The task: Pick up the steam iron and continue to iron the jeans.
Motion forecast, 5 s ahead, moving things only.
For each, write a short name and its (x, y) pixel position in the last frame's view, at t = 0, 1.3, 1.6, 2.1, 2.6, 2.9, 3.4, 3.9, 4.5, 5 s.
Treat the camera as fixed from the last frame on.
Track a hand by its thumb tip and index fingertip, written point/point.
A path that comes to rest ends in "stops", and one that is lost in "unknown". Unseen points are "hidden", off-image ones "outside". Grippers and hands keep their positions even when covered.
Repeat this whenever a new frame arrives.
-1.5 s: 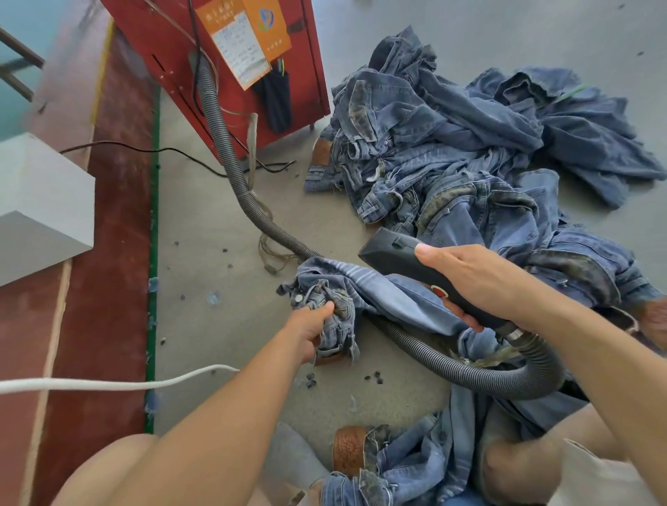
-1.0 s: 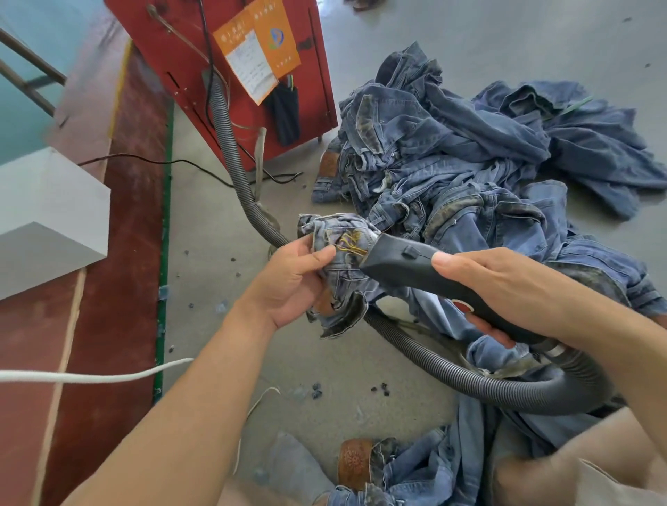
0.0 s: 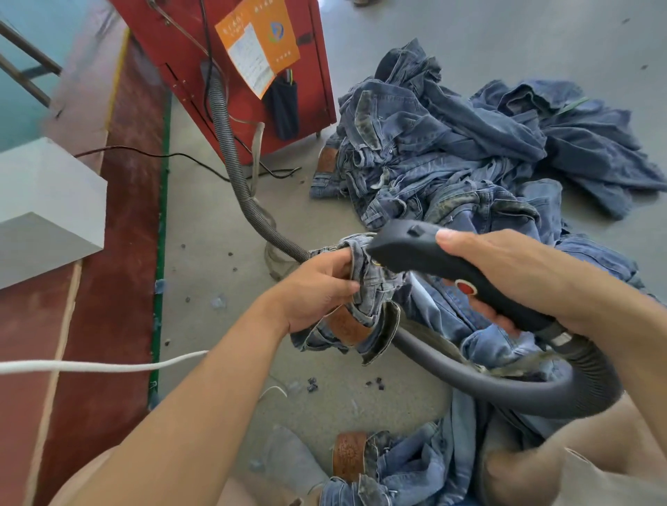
black handheld iron-like tool with hose: (446, 261) (435, 247) (456, 257) (439, 304) (448, 287) (470, 284) (409, 232) (446, 236) (434, 263) (433, 261)
blue jeans with brown leather patch: (363, 297) (364, 269) (344, 292) (331, 280) (338, 277) (354, 276) (364, 284) (379, 292) (357, 279) (354, 281)
left hand: (359, 295)/(380, 269) (353, 279)/(361, 288) (332, 278)/(331, 283) (298, 236)/(320, 252) (316, 250)/(335, 260) (322, 230)/(356, 252) (353, 281)/(365, 258) (360, 257)/(382, 264) (343, 237)/(366, 241) (352, 258)/(366, 241)
right hand: (431, 233)/(457, 291) (425, 212)/(445, 279) (443, 227)/(464, 284) (415, 279)/(455, 319) (429, 261)/(458, 306) (455, 256)/(487, 304) (398, 271)/(422, 253) (431, 268)/(442, 262) (421, 278)/(438, 275) (422, 275)/(443, 282)

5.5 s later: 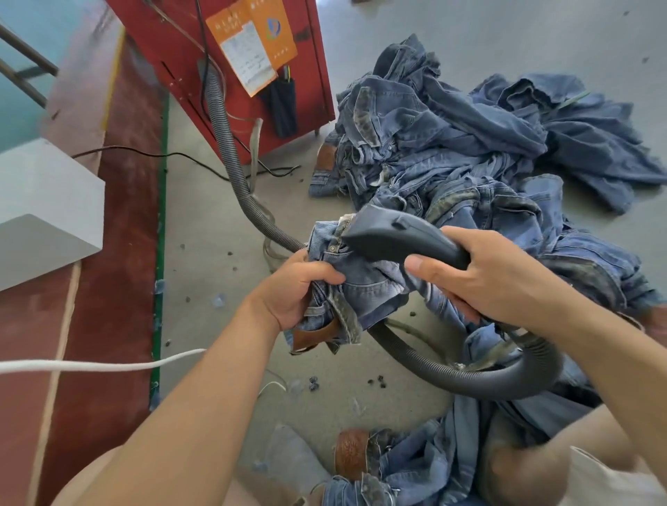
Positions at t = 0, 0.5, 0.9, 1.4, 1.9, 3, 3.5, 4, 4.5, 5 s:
black handheld iron-like tool with hose: (422, 244) (421, 242) (450, 213) (453, 204) (468, 198) (446, 220) (389, 239) (389, 232) (417, 207) (443, 206)
blue jeans with brown leather patch: (356, 284) (354, 288) (350, 278) (368, 281) (384, 282) (367, 300) (353, 293) (357, 299) (364, 294) (350, 293)
left hand: (344, 279)/(363, 256) (343, 281)/(360, 257) (333, 254)/(337, 250) (317, 245)/(328, 255) (366, 293)/(367, 283) (339, 294)/(304, 242) (313, 272)/(322, 222) (377, 318)/(332, 288) (348, 274)/(351, 257) (318, 254)/(321, 233)
right hand: (408, 258)/(428, 273) (404, 259)/(425, 269) (416, 248)/(440, 244) (423, 234)/(442, 239) (434, 224)/(447, 232) (427, 232)/(442, 246) (364, 269)/(387, 254) (373, 263)/(385, 258) (390, 233)/(407, 235) (418, 239)/(436, 228)

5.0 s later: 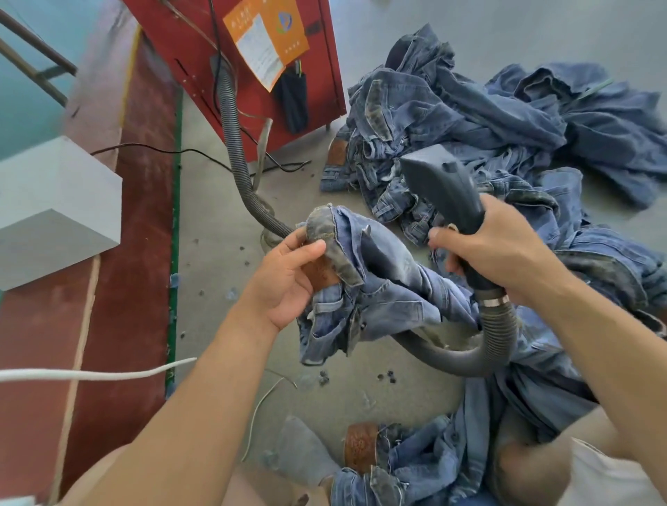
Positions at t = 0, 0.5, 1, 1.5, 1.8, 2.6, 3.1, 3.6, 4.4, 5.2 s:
black handheld iron-like tool with hose: (454, 200) (419, 227) (440, 203) (446, 200) (462, 206) (454, 212) (418, 203) (502, 184) (479, 226) (416, 203)
blue jeans with brown leather patch: (360, 287) (360, 257) (383, 261) (387, 288) (370, 290) (371, 276) (385, 320) (392, 277) (342, 275) (380, 295)
left hand: (328, 248)/(331, 228) (321, 195)/(305, 179) (418, 288)/(354, 227) (362, 270)/(371, 238) (340, 271)/(337, 228) (341, 283)/(350, 232) (353, 219)/(379, 221) (317, 231)/(319, 242) (301, 230)/(300, 207) (373, 237)/(392, 219)
right hand: (429, 233)/(447, 223) (388, 259)/(415, 242) (404, 226)/(428, 224) (410, 224)/(427, 218) (437, 226)/(458, 211) (430, 215)/(445, 245) (402, 248)/(420, 234) (477, 214)/(490, 217) (462, 255)/(482, 259) (367, 247)/(408, 229)

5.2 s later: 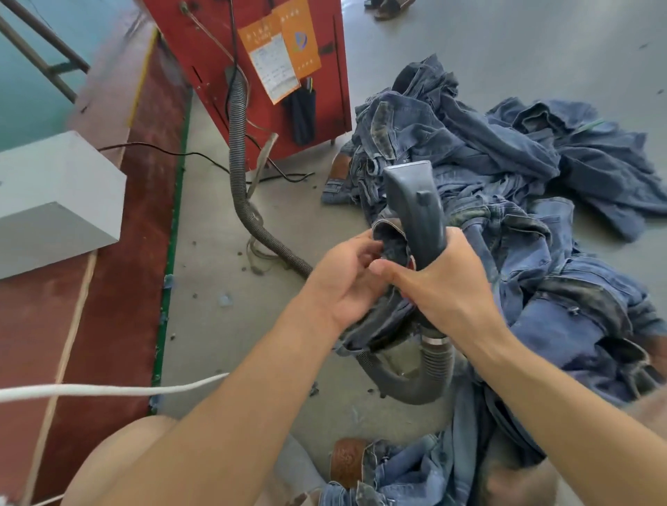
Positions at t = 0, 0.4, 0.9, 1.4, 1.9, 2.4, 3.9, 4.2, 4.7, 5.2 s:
black handheld iron-like tool with hose: (421, 221) (502, 208) (537, 208) (499, 218) (561, 195) (449, 250) (479, 225) (467, 241) (473, 227) (488, 212)
blue jeans with brown leather patch: (380, 308) (407, 292) (444, 265) (426, 280) (436, 255) (419, 291) (418, 290) (417, 296) (422, 298) (434, 295)
left hand: (376, 250)/(395, 235) (318, 304)/(307, 299) (399, 289)/(368, 260) (400, 289)/(374, 271) (379, 248)/(379, 252) (393, 244)/(387, 242) (398, 270)/(400, 238) (395, 271)/(406, 255) (403, 293)/(420, 275) (414, 288)/(419, 269)
right hand: (371, 260)/(411, 245) (467, 238)/(481, 245) (497, 234)/(507, 243) (466, 251)/(483, 263) (526, 197)/(543, 215) (428, 280)/(447, 272) (459, 258)/(479, 254) (455, 268)/(470, 263) (460, 254)/(473, 246) (464, 244)/(482, 240)

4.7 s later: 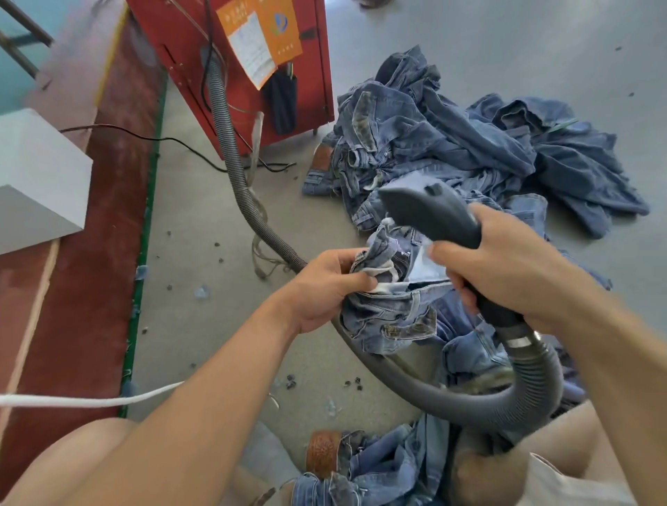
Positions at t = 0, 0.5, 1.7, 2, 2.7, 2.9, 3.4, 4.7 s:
black handheld iron-like tool with hose: (446, 221) (461, 207) (446, 239) (444, 230) (463, 222) (431, 270) (427, 275) (417, 238)
blue jeans with brown leather patch: (396, 292) (407, 289) (389, 285) (394, 304) (393, 316) (387, 327) (374, 325) (362, 313)
left hand: (378, 287)/(395, 268) (388, 282)/(395, 262) (350, 236)/(354, 243) (361, 250)/(360, 253) (365, 265)/(360, 271) (358, 268)/(357, 266) (350, 261)/(357, 254) (346, 230)/(349, 249)
right hand: (433, 248)/(445, 240) (437, 238)/(455, 234) (433, 269)/(448, 265) (430, 262)/(450, 261) (447, 257)/(460, 251) (432, 302)/(435, 290) (428, 308)/(430, 297) (400, 263)/(420, 271)

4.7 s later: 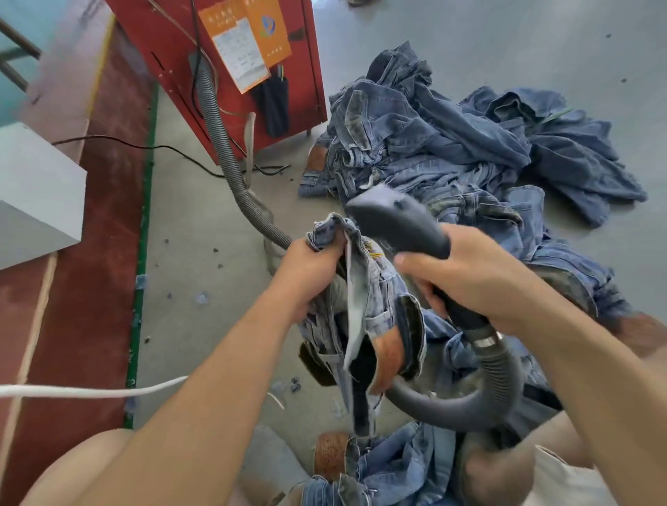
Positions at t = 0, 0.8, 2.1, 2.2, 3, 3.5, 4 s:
black handheld iron-like tool with hose: (415, 236) (442, 231) (475, 224) (462, 241) (444, 246) (421, 234) (439, 207)
blue jeans with brown leather patch: (363, 313) (354, 281) (382, 297) (373, 303) (376, 324) (375, 319) (376, 304)
left hand: (343, 230)/(347, 250) (282, 237)/(312, 248) (338, 222)/(353, 236) (339, 220)/(356, 235) (365, 229)/(376, 255) (357, 213)/(372, 234) (306, 231)/(297, 231)
right hand: (398, 262)/(418, 269) (424, 267)/(439, 252) (450, 245)/(471, 243) (443, 272)/(458, 261) (429, 271)/(451, 273) (380, 284)/(417, 264) (415, 238)/(421, 242)

